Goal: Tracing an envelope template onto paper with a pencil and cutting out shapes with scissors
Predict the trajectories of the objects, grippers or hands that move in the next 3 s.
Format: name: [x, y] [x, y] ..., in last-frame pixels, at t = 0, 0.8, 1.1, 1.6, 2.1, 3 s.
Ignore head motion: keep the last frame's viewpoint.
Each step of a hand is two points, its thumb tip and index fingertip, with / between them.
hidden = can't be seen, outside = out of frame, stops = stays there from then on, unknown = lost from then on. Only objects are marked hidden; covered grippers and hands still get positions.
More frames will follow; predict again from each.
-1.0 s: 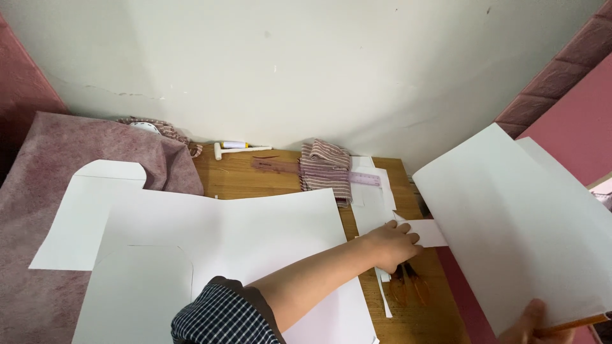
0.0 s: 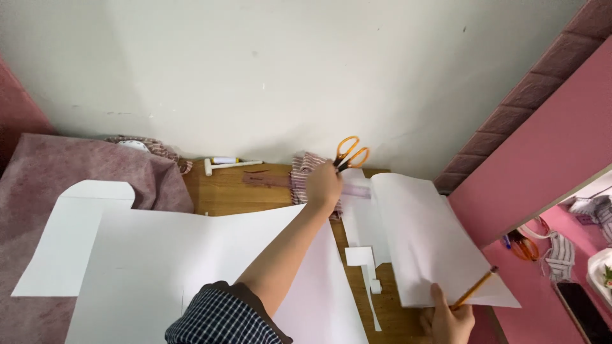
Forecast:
orange-handled scissors: [346, 159] [355, 185] [356, 179] [366, 180] [356, 153] [201, 315]
folded white paper sheets: [432, 244] [432, 238] [445, 240] [389, 226] [377, 226] [377, 226]
orange pencil: [474, 288] [460, 280] [476, 292] [406, 257] [416, 241] [216, 206]
left hand: [337, 171]/[336, 174] [341, 201]/[339, 189] [339, 191]/[339, 186] [352, 193]/[352, 186] [343, 169]/[333, 165] outside
right hand: [435, 285]/[443, 297] [429, 283]/[437, 300] [442, 288]/[445, 298] [386, 265]/[375, 286] [415, 259]/[398, 260] [216, 311]/[200, 302]

